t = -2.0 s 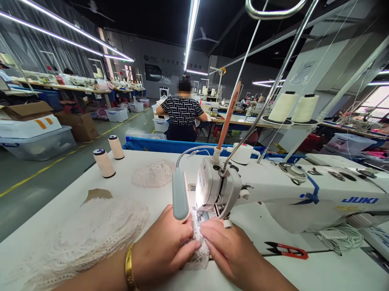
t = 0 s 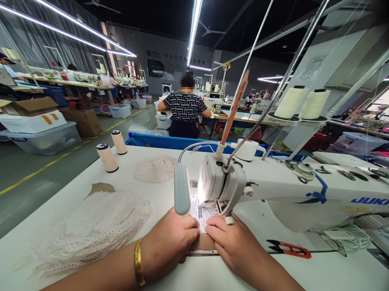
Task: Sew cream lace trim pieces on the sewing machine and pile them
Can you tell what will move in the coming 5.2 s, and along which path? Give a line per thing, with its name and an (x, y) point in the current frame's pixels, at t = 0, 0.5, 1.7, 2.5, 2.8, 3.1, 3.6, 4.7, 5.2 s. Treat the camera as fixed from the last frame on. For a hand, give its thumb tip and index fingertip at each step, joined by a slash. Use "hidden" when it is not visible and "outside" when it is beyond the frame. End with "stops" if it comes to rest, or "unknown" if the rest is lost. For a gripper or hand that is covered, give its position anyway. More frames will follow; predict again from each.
cream lace piece: (201, 215) (195, 206) (178, 261) (198, 265) (197, 266) (204, 274) (212, 275) (205, 243) (206, 243)
left hand: (195, 232)/(203, 238) (195, 217)/(200, 223) (181, 224)/(179, 232) (189, 232)/(201, 229) (190, 232)/(198, 238) (196, 241)/(202, 251) (195, 235)/(193, 240) (199, 227)/(199, 233) (199, 226)/(202, 231)
right hand: (218, 236)/(208, 239) (221, 228)/(202, 216) (191, 282)/outside (205, 238)/(206, 250) (205, 239)/(205, 249) (213, 255)/(207, 258) (205, 230)/(207, 234) (211, 227)/(200, 227) (212, 224)/(201, 222)

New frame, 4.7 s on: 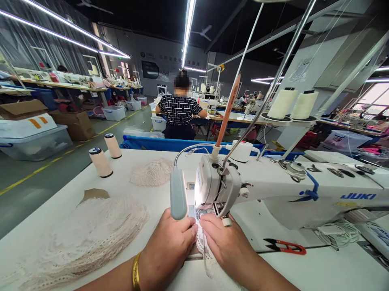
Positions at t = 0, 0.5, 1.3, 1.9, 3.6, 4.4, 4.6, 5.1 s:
cream lace piece: (203, 247) (205, 247) (203, 218) (203, 228) (202, 223) (195, 223) stops
left hand: (197, 230)/(197, 236) (197, 229)/(200, 234) (197, 227)/(200, 230) (200, 242)/(200, 252) (189, 213)/(191, 212) (195, 237)/(198, 249) (196, 238)/(200, 248) (196, 237)/(200, 246)
right hand: (209, 230)/(198, 230) (210, 226)/(199, 225) (211, 221)/(206, 229) (202, 254)/(207, 256) (210, 233)/(200, 224) (212, 236)/(200, 239) (212, 236)/(201, 240) (213, 234)/(203, 237)

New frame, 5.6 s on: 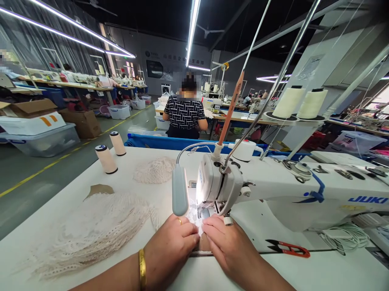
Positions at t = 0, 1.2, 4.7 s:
cream lace piece: (194, 217) (182, 202) (166, 173)
left hand: (195, 234)/(201, 244) (184, 214)/(185, 222) (169, 169)/(168, 164)
right hand: (213, 234)/(200, 234) (210, 224)/(200, 213) unknown

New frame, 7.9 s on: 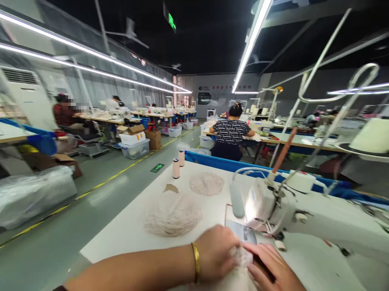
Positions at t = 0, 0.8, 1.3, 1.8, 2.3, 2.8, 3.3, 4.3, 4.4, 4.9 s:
cream lace piece: (236, 275) (243, 275) (250, 278) (251, 277) (245, 280) (247, 274) (250, 270) (248, 256) (247, 248) (251, 251)
left hand: (238, 266)/(235, 261) (245, 243)/(238, 242) (250, 248)/(242, 254) (259, 251)/(246, 253) (243, 239)/(242, 241) (244, 242)/(246, 250) (244, 250)/(249, 247) (234, 268)/(235, 264) (234, 251)/(238, 262) (232, 260)/(243, 264)
right hand: (247, 263)/(238, 248) (251, 254)/(248, 250) (256, 249)/(255, 257) (257, 249)/(258, 261) (252, 241)/(250, 246) (259, 252)/(249, 254) (261, 248)/(251, 250) (255, 289)/(255, 272) (258, 273)/(256, 274) (259, 242)/(251, 244)

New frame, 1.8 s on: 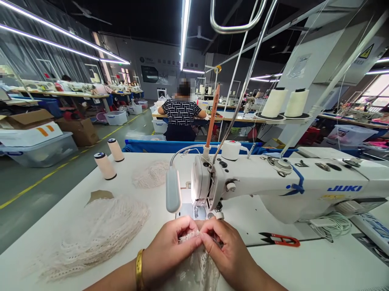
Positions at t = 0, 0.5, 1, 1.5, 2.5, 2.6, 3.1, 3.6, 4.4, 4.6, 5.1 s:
cream lace piece: (198, 268) (196, 267) (198, 259) (201, 253) (199, 238) (197, 232) (200, 233) (199, 235) (203, 238) (202, 241) (199, 233)
red and black thread snips: (281, 240) (281, 240) (281, 240) (281, 240) (281, 240) (281, 240) (281, 240) (281, 240) (270, 241) (264, 240) hidden
left hand: (204, 237)/(193, 243) (193, 226)/(192, 227) (194, 228)/(197, 234) (195, 235)/(199, 230) (187, 258)/(187, 254) (185, 243)/(190, 252) (184, 252)/(195, 250) (188, 258)/(195, 252) (195, 239)/(195, 253) (194, 235)/(193, 248) (195, 237)/(195, 248)
right hand: (203, 233)/(205, 244) (202, 222)/(200, 228) (208, 230)/(199, 237) (209, 225)/(201, 231) (205, 268)/(205, 253) (208, 250)/(206, 254) (206, 222)/(201, 226) (197, 211)/(198, 212) (267, 241)/(261, 234) (264, 235)/(260, 241) (209, 238)/(208, 239)

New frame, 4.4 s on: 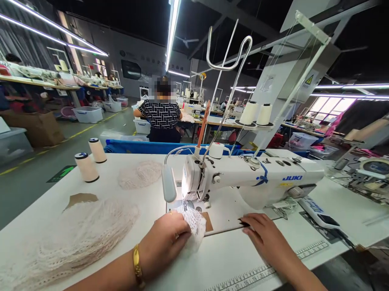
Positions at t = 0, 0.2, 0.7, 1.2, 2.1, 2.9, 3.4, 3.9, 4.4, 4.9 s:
cream lace piece: (193, 226) (193, 229) (189, 224) (184, 236) (182, 239) stops
red and black thread snips: (246, 224) (241, 223) hidden hidden (224, 221) stops
left hand: (186, 229)/(186, 241) (185, 225)/(185, 237) (186, 227)/(186, 237) (177, 209)/(176, 215) stops
right hand: (244, 224)/(239, 220) (241, 219)/(238, 225) (198, 228)/(196, 230) (195, 202)/(198, 207) (185, 207)/(187, 205) stops

